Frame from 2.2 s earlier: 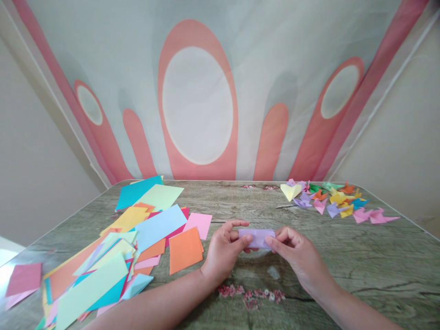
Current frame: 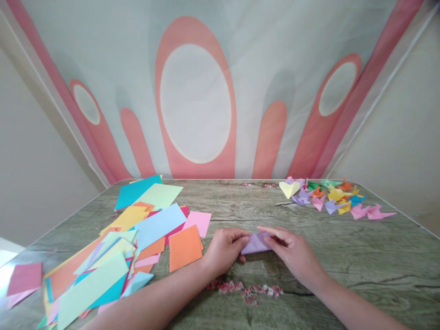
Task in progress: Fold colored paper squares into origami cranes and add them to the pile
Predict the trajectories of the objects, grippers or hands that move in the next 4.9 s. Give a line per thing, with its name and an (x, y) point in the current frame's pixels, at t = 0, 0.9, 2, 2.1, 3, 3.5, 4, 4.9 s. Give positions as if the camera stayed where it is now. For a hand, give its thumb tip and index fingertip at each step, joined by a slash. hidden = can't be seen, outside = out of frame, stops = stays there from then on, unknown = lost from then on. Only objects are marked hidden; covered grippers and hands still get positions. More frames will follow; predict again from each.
left hand: (250, 239)/(257, 239) (245, 238)/(241, 244) (250, 251)/(249, 255) (250, 250)/(248, 255) (245, 257)/(244, 258) (239, 253)/(237, 255) (241, 244)/(244, 227) (250, 250)/(253, 243)
right hand: (266, 239)/(258, 231) (261, 241)/(253, 242) (259, 259)/(252, 259) (260, 260)/(253, 261) (270, 257)/(269, 263) (273, 256)/(272, 266) (280, 239)/(271, 242) (263, 247)/(257, 237)

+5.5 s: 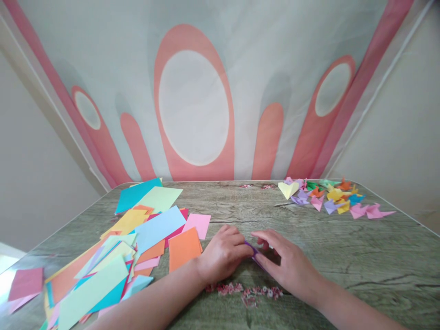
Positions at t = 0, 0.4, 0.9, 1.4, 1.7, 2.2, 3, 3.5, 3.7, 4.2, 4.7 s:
lavender origami paper square: (252, 251) (260, 246) (256, 233) (256, 227) (257, 228) (256, 229) (255, 230) (257, 234) (257, 235) (254, 242) (257, 247)
left hand: (248, 252)/(252, 257) (243, 244)/(250, 245) (243, 239)/(247, 238) (249, 234)/(241, 237) (252, 237)/(242, 239) (250, 237)/(241, 217) (252, 239)/(249, 241) (254, 244)/(253, 244) (253, 244)/(253, 248) (254, 250)/(258, 253) (258, 251)/(263, 263)
right hand: (261, 254)/(253, 237) (271, 239)/(262, 238) (270, 239)/(261, 237) (267, 236)/(263, 235) (268, 234)/(267, 237) (266, 236)/(265, 238) (262, 242)/(261, 244) (262, 243)/(262, 246) (262, 244)/(264, 250) (260, 247)/(263, 256) (261, 245)/(263, 254)

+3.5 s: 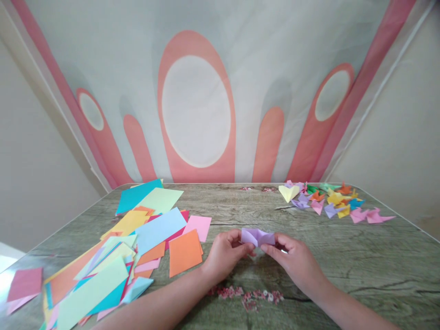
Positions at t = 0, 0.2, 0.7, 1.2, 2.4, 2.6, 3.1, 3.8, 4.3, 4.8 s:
lavender origami paper square: (258, 237) (258, 238) (255, 245) (258, 251) (260, 258) (260, 260) (261, 259) (260, 262) (261, 267) (255, 252)
left hand: (255, 247)/(254, 247) (254, 247)/(254, 251) (255, 254)/(259, 257) (259, 254)/(264, 267) (257, 251)/(259, 256) (258, 253)/(258, 258) (260, 258)/(259, 258) (263, 259)/(258, 256) (260, 256)/(258, 261) (256, 247)/(252, 247)
right hand: (263, 246)/(262, 249) (263, 248)/(265, 254) (261, 250)/(264, 259) (262, 248)/(264, 257) (260, 250)/(261, 256) (260, 250)/(260, 257) (259, 248)/(261, 256) (260, 249)/(262, 258) (258, 252)/(261, 258) (261, 248)/(260, 241)

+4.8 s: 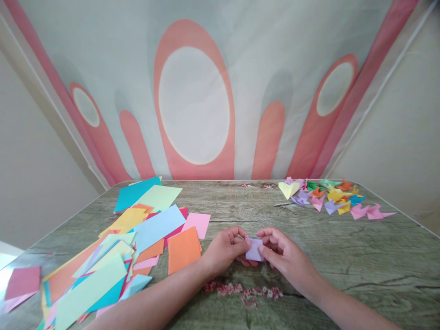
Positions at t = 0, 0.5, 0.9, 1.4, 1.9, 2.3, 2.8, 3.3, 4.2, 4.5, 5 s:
lavender origami paper square: (254, 249) (257, 238) (259, 241) (261, 245) (261, 245) (261, 246) (261, 243) (259, 251) (264, 250) stops
left hand: (255, 244)/(251, 244) (256, 242)/(252, 246) (260, 251)/(257, 251) (262, 255)/(257, 256) (262, 256)/(257, 258) (260, 254)/(256, 256) (261, 251)/(256, 253) (259, 249)/(257, 256) (260, 253)/(259, 269) (261, 252)/(258, 271) (259, 247)/(257, 269)
right hand: (260, 245)/(259, 238) (269, 240)/(266, 231) (268, 242)/(265, 243) (267, 244)/(265, 248) (267, 244)/(266, 248) (268, 244)/(266, 247) (269, 240)/(267, 243) (262, 247)/(260, 255) (261, 244)/(260, 251) (261, 244)/(262, 252) (263, 240)/(265, 251)

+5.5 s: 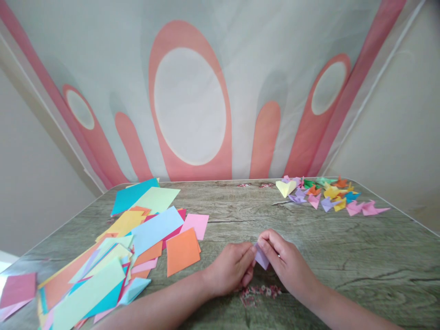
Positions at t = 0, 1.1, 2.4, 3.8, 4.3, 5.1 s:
lavender origami paper square: (261, 255) (258, 248) (258, 239) (253, 233) (258, 249) (259, 250)
left hand: (258, 248)/(254, 271) (252, 249)/(250, 266) (253, 240)/(250, 251) (249, 239)/(245, 245) (253, 248)/(252, 255) (252, 248)/(253, 256)

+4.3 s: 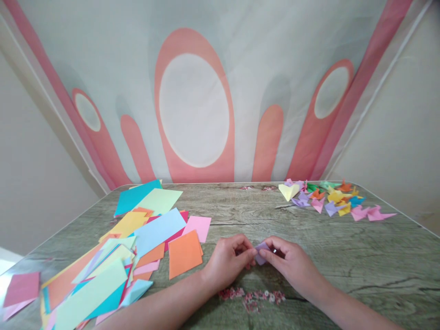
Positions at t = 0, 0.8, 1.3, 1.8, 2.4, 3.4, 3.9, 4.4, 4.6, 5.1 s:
lavender origami paper square: (261, 253) (263, 254) (255, 247) (252, 243) (261, 258) (264, 261) stops
left hand: (257, 252)/(255, 258) (256, 252)/(256, 259) (246, 243)/(247, 252) (241, 239)/(242, 248) (245, 249)/(249, 248) unknown
right hand: (261, 252)/(262, 260) (262, 255)/(262, 261) (264, 251)/(265, 257) (265, 248)/(267, 255) (266, 249)/(264, 250) (276, 265)/(272, 275) (273, 269)/(272, 277) stops

